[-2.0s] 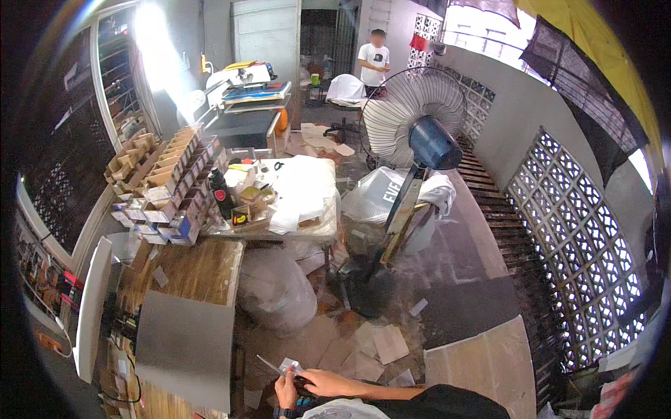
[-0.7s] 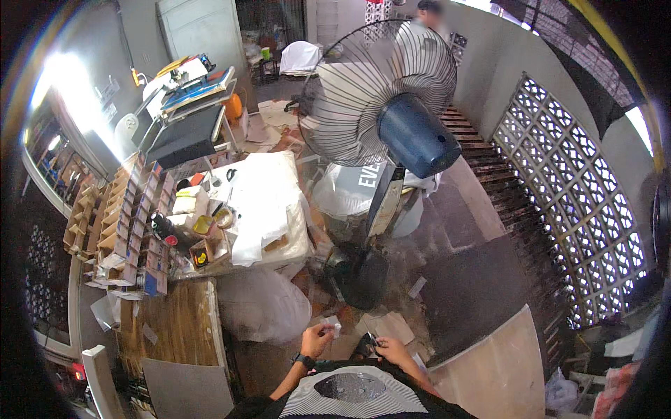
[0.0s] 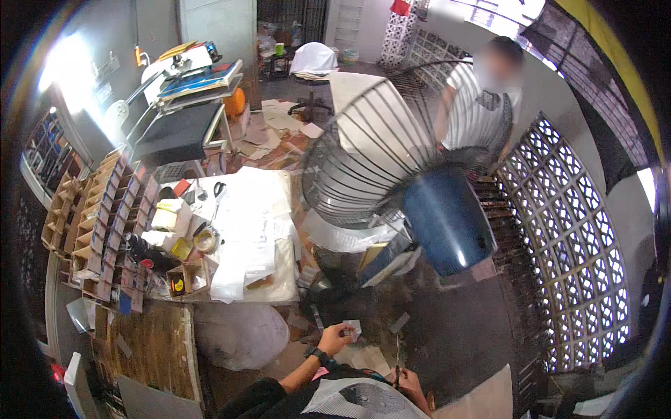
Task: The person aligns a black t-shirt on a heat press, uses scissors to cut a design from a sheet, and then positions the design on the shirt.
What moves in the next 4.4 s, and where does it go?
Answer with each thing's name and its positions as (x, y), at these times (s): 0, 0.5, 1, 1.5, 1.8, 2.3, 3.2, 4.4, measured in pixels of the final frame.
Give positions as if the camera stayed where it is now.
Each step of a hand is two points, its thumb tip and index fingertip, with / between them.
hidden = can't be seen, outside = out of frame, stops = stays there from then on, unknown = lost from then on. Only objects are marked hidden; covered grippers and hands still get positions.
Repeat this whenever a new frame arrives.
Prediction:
black-handled scissors: (397, 367) (390, 344) (404, 338) (432, 359) (448, 359) (496, 332) (558, 225) (468, 159)
small E42LC transfer film: (351, 329) (337, 327) (355, 327) (399, 320) (367, 285) (465, 300) (535, 235) (473, 188)
left hand: (351, 338)/(350, 331) (339, 333)/(339, 326) (363, 332)/(362, 326) (412, 324)/(411, 318) (386, 291)/(381, 276) (484, 295)/(485, 292) (546, 217)/(545, 214) (483, 180)/(481, 182)
right hand: (392, 372)/(392, 373) (383, 353)/(388, 360) (398, 345)/(400, 352) (431, 356)/(427, 359) (443, 361)/(437, 364) (490, 335)/(488, 334) (553, 227)/(551, 226) (473, 161)/(468, 158)

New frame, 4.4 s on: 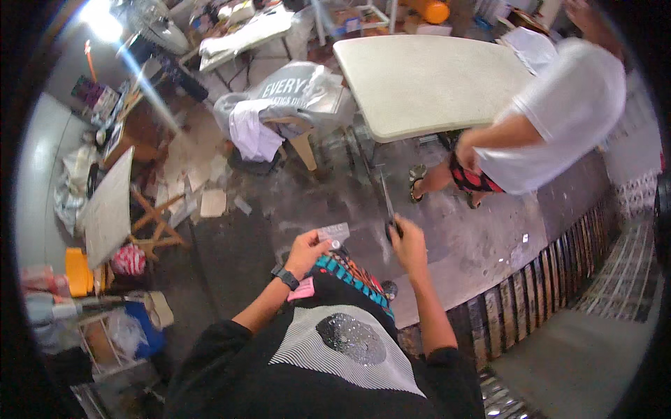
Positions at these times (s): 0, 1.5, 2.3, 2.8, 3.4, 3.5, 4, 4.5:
black-handled scissors: (390, 212) (398, 85) stops
small E42LC transfer film: (334, 235) (382, 47) stops
loose black garment: hidden (314, 89) (298, 104) (302, 104) (311, 63) (319, 55) (415, 26) (464, 31)
stack of frosted printed plastic bags: (291, 90) (301, 101) (279, 104) (275, 106) (275, 117) (276, 119) (296, 135) (298, 132)
left hand: (332, 240)/(332, 240) (312, 83)/(309, 89) (311, 89)/(308, 96) (308, 88)/(304, 96) (310, 95)/(309, 100) (309, 95)/(304, 105) (313, 103)/(309, 111) (318, 93)/(308, 101)
right hand: (391, 229)/(396, 217) (380, 42)/(388, 41) (305, 99)/(309, 105) (308, 94)/(309, 96) (307, 47)/(310, 44) (314, 33)/(318, 30) (378, 15)/(385, 15) (437, 15)/(449, 18)

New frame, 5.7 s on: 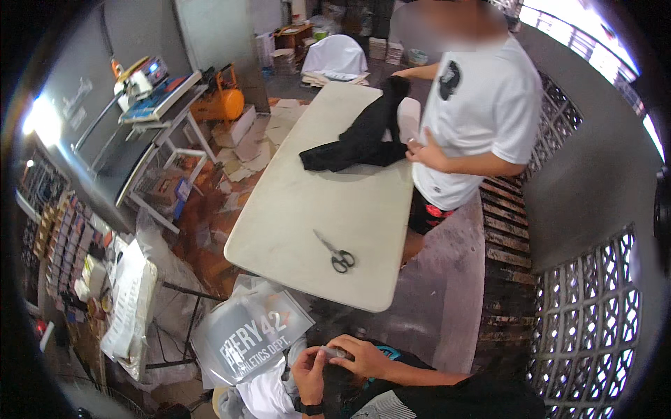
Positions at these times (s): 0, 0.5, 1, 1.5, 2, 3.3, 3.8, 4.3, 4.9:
small E42LC transfer film: (335, 353) (514, 289) (554, 211) (526, 126) (465, 122) (367, 66) (332, 72) (274, 75) (189, 116)
left hand: (322, 350)/(323, 347) (495, 293)/(492, 286) (548, 213)/(543, 203) (516, 132)/(513, 127) (459, 129)/(457, 131) (370, 76)/(367, 78) (340, 82)/(338, 85) (287, 85)/(284, 88) (195, 124)/(190, 127)
right hand: (333, 359)/(330, 341) (507, 289)/(502, 291) (550, 227)/(542, 229) (525, 243)/(527, 248) (482, 78)/(480, 77) unknown

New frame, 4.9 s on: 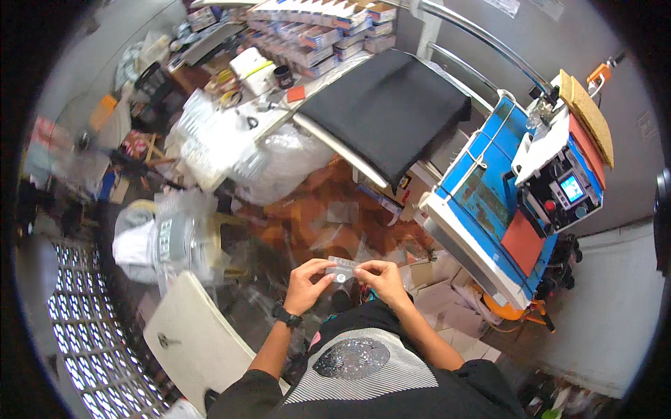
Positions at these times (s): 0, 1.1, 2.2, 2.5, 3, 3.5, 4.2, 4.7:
small E42LC transfer film: (342, 270) (357, 133) stops
left hand: (331, 277)/(332, 265) (336, 127)/(343, 122) (339, 133)/(347, 122) stops
right hand: (356, 272)/(355, 273) (368, 138)/(371, 143) (356, 143)/(367, 135) stops

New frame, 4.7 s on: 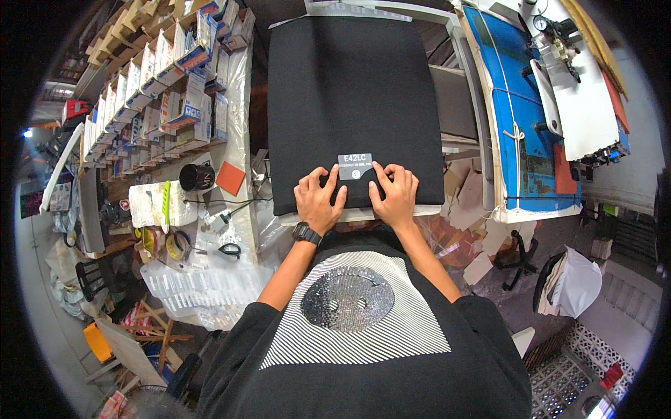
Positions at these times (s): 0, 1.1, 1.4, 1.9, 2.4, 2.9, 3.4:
left hand: (343, 190)/(335, 167) (265, 203)/(273, 202) (258, 198)/(257, 192) (338, 189)/(335, 169) stops
right hand: (373, 184)/(376, 164) (444, 192)/(435, 193) (461, 204)/(461, 202) (373, 190)/(379, 166) stops

